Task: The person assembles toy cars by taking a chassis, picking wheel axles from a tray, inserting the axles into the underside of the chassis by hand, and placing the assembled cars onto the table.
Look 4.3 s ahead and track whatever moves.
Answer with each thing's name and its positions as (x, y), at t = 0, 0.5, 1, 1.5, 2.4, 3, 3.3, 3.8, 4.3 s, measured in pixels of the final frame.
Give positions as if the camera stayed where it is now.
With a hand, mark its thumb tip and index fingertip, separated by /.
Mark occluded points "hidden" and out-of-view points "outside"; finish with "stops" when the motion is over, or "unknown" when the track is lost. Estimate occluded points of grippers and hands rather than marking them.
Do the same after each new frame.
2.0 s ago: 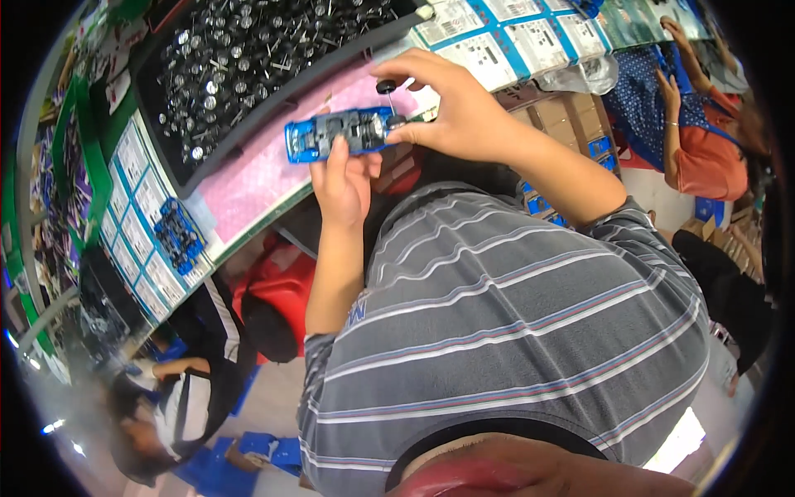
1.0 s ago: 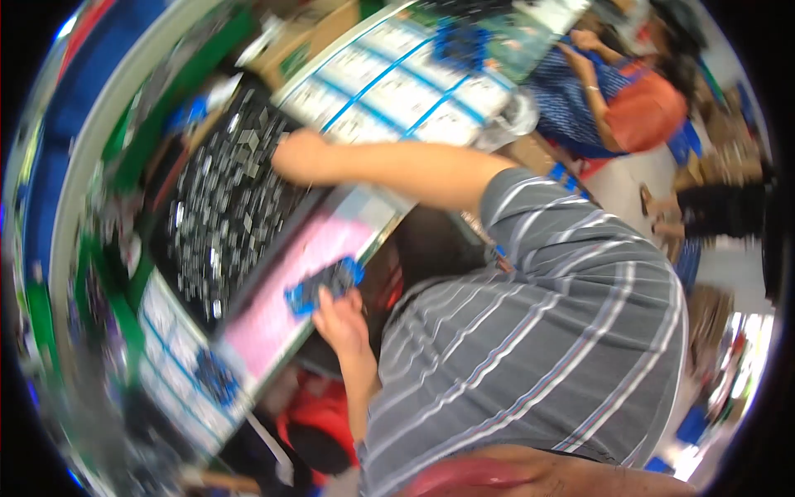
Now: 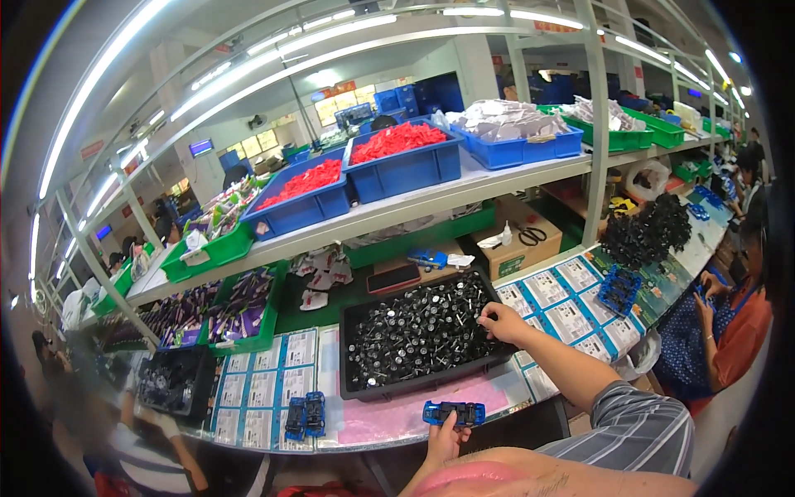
blue toy car chassis: (453, 414) (456, 413) (456, 415) (392, 434) (260, 419) (285, 420) stops
blue toy car chassis: hidden hidden hidden (582, 327) (591, 317) (468, 398) (458, 425) (445, 425) (459, 405)
axle with black wheels: (472, 414) (454, 424) (434, 434) (412, 443) hidden hidden hidden hidden hidden
axle with black wheels: (482, 323) (467, 374) (444, 414) (373, 427) hidden hidden hidden hidden hidden
axle with black wheels: hidden hidden hidden hidden hidden hidden hidden (488, 326) (474, 409)
left hand: (453, 413)/(458, 411) (461, 415)/(461, 410) (477, 425)/(475, 422) (380, 436)/(386, 424) (253, 412)/(256, 413) (466, 428)/(464, 410) (467, 432)/(464, 434) (452, 428)/(452, 425) (457, 413)/(463, 411)
right hand: (480, 324)/(486, 325) (472, 385)/(480, 373) (453, 427)/(455, 408) (495, 389)/(498, 386) (591, 327)/(595, 313) (492, 392)/(488, 365) (497, 330)/(499, 327) (500, 329)/(495, 327) (480, 422)/(474, 390)

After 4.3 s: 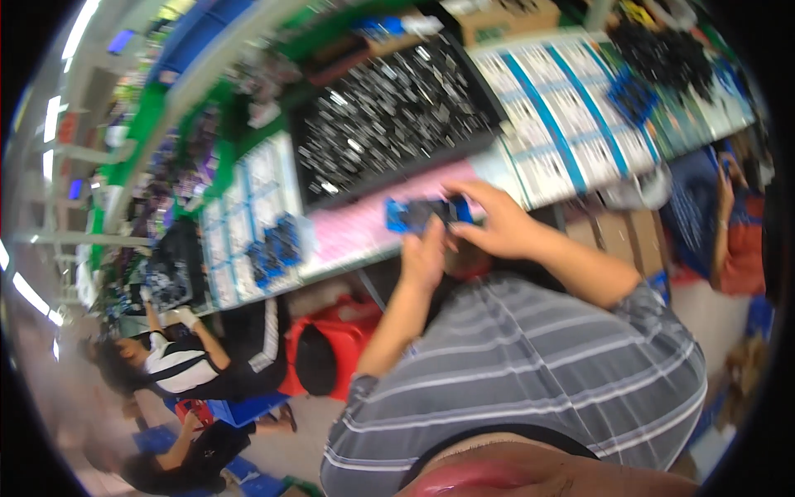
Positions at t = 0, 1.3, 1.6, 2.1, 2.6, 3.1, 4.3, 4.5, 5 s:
blue toy car chassis: (429, 214) (432, 218) (434, 220) (380, 244) (310, 266) (249, 271) (261, 261) stops
blue toy car chassis: hidden hidden hidden hidden hidden (597, 124) (614, 124) (601, 126) (458, 215)
axle with black wheels: (453, 211) (458, 217) (436, 225) (403, 238) (328, 265) (259, 279) hidden hidden hidden
axle with black wheels: hidden (432, 174) (417, 222) (359, 247) (291, 266) (238, 263) hidden hidden hidden
left hand: (436, 215)/(443, 211) (449, 221)/(449, 213) (456, 235)/(451, 222) (390, 245)/(393, 234) (306, 268)/(298, 257) (246, 271)/(250, 270) (369, 219)/(359, 212) (443, 216)/(431, 198) (460, 225)/(457, 206)
right hand: (462, 229)/(451, 186) (439, 182)/(435, 146) (423, 241)/(409, 205) (456, 207)/(455, 189) (488, 173)/(486, 166) (488, 176)/(487, 168) (616, 132)/(623, 111) (591, 139)/(602, 119) (475, 109)/(469, 98)

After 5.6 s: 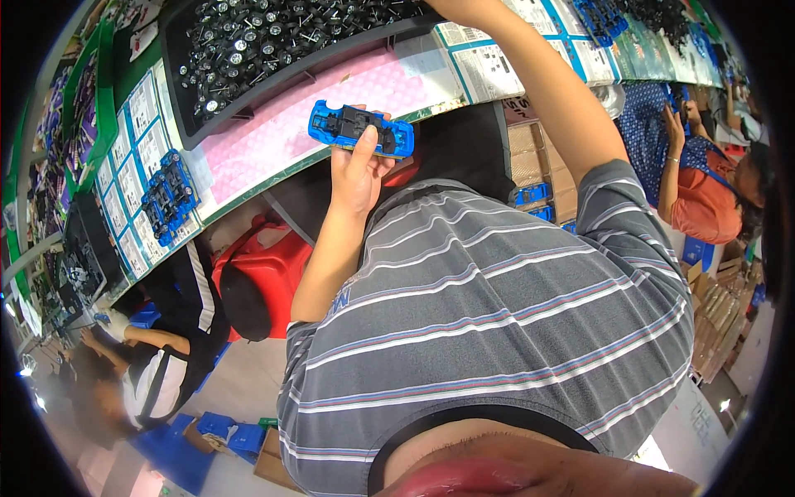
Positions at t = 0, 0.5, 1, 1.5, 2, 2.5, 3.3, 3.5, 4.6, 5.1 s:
blue toy car chassis: (360, 129) (366, 120) (348, 125) (351, 129) (344, 139) (346, 136) (351, 143) (347, 136) (158, 247) (158, 217)
axle with black wheels: hidden (395, 120) (380, 122) (382, 126) (379, 131) (383, 127) (391, 150) (331, 172) (172, 253) hidden
axle with black wheels: hidden hidden hidden hidden hidden hidden (328, 134) (325, 136) (147, 239) hidden
left hand: (364, 128)/(364, 109) (375, 122)/(377, 109) (363, 126)/(362, 108) (358, 129)/(364, 113) (358, 133)/(367, 121) (363, 132)/(360, 112) (377, 142)/(374, 130) (380, 147)/(383, 144) (151, 242)/(155, 236) (152, 222)/(149, 224)
right hand: outside (393, 108)/(398, 100) (386, 67)/(394, 55) (398, 6)/(388, 5) outside outside (329, 140)/(324, 110) (334, 151)/(327, 114) (450, 51)/(452, 46) (490, 39)/(492, 38)

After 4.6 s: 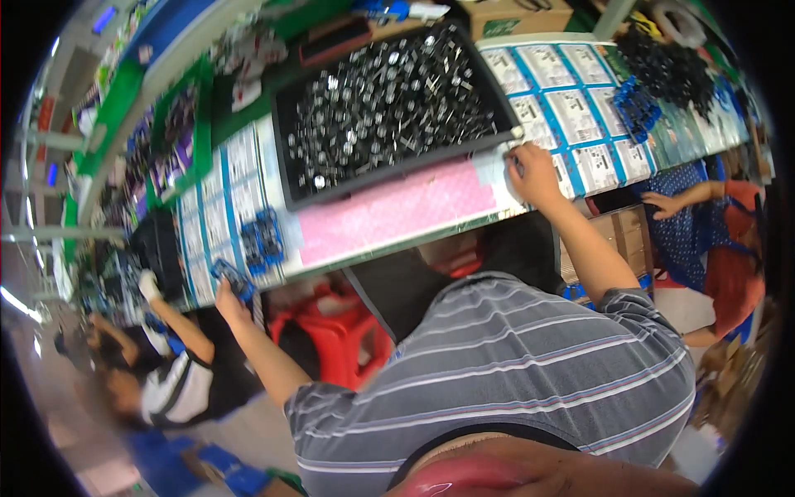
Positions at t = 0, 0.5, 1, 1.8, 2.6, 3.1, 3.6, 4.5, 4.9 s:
blue toy car chassis: (232, 280) (237, 254) stops
blue toy car chassis: (630, 113) (630, 113) (629, 117) (449, 205) (434, 205) (431, 208) (426, 217) (416, 231) (263, 274)
axle with black wheels: hidden hidden hidden hidden (471, 144) (453, 203) (448, 212) (440, 227) (276, 266)
axle with black wheels: hidden hidden hidden hidden hidden hidden hidden (391, 233) (244, 278)
left hand: (226, 274)/(230, 270) (229, 256)/(225, 257) (276, 248)/(262, 246) (444, 205)/(447, 192) (433, 203)/(437, 196) (429, 205)/(436, 198) (429, 215)/(431, 207) (424, 237)/(411, 214) (257, 278)/(249, 269)
right hand: (516, 162)/(518, 158) (547, 152)/(549, 150) (637, 136)/(648, 128) (474, 92)/(474, 86) (477, 155)/(482, 142) (467, 181)/(466, 163) (460, 109)/(471, 107) (442, 183)/(445, 173) (513, 171)/(515, 168)

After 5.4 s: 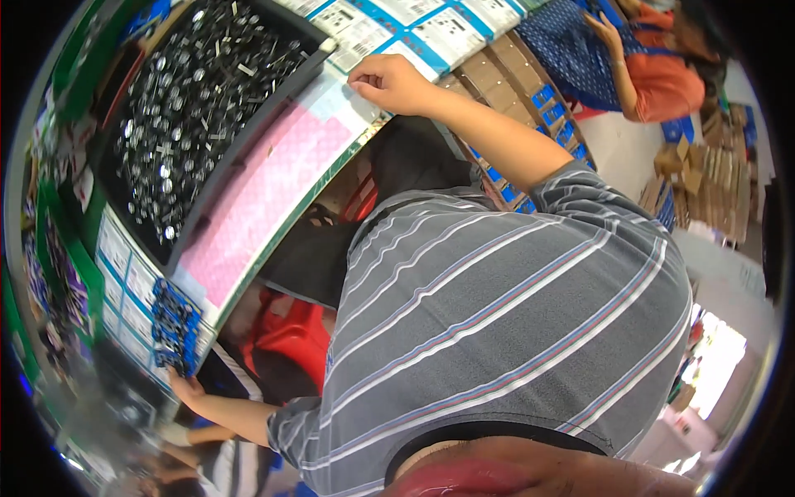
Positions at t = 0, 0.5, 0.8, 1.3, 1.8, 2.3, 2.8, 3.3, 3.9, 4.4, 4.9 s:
blue toy car chassis: hidden hidden hidden (285, 181) (288, 186) (282, 157) (288, 166) (291, 163) (304, 158) (301, 166) (302, 173)
axle with black wheels: hidden hidden hidden hidden hidden hidden (294, 174) (294, 171) (300, 175) (305, 179) (307, 187)
axle with black wheels: hidden hidden hidden hidden hidden hidden hidden (303, 162) (270, 203) (261, 216) (262, 221)
left hand: (170, 369)/(173, 365) (156, 370)/(155, 374) (230, 256)/(228, 251) (281, 189)/(280, 167) (268, 208)/(284, 188) (262, 181)/(278, 161) (268, 190)/(279, 171) (267, 193)/(285, 168) (309, 185)/(304, 173) (291, 200)/(297, 183) (288, 209)/(276, 184)
right hand: (359, 85)/(356, 80) outside outside (270, 64)/(258, 43) (260, 70)/(246, 39) (272, 73)/(267, 47) (315, 185)/(288, 165) (314, 176)/(302, 168) (272, 199)/(243, 171) (323, 193)/(284, 167) (316, 224)/(274, 190)

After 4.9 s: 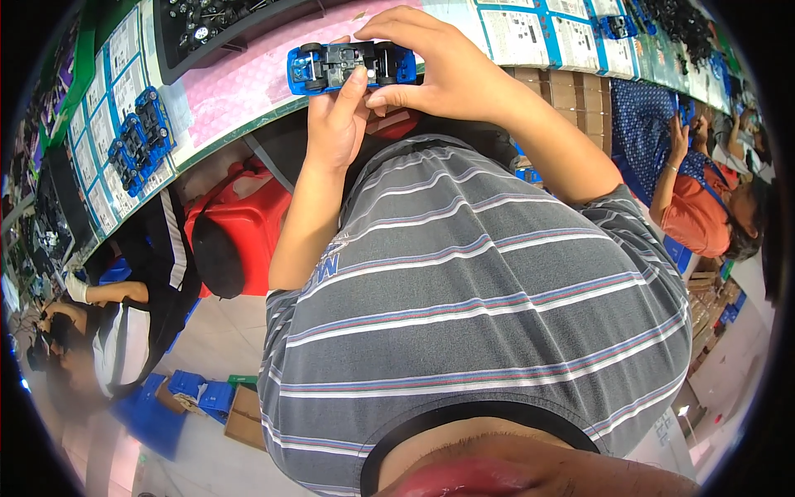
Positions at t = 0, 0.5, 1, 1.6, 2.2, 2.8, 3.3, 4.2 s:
blue toy car chassis: (352, 67) (352, 72) (360, 70) (364, 70) (331, 73) (128, 191) (116, 198) (109, 179)
blue toy car chassis: (617, 26) (617, 26) (617, 26) (617, 26) (617, 26) (617, 26) (617, 26) outside
axle with black wheels: (385, 63) (394, 66) (403, 68) (392, 73) (374, 71) (153, 181) hidden hidden
axle with black wheels: (314, 67) (328, 71) (333, 69) (321, 75) (300, 78) (117, 197) hidden hidden
left hand: (354, 70)/(353, 44) (377, 91)/(375, 67) (379, 87)/(373, 57) (365, 79)/(362, 49) (358, 85)/(341, 51) (127, 198)/(124, 187) (107, 202)/(115, 204) (359, 59)/(358, 34)
right hand: (384, 97)/(368, 36) (339, 97)/(320, 45) (369, 92)/(360, 33) (406, 98)/(392, 45) (386, 95)/(372, 44) (421, 32)/(425, 21) (480, 18)/(480, 16) (580, 3)/outside

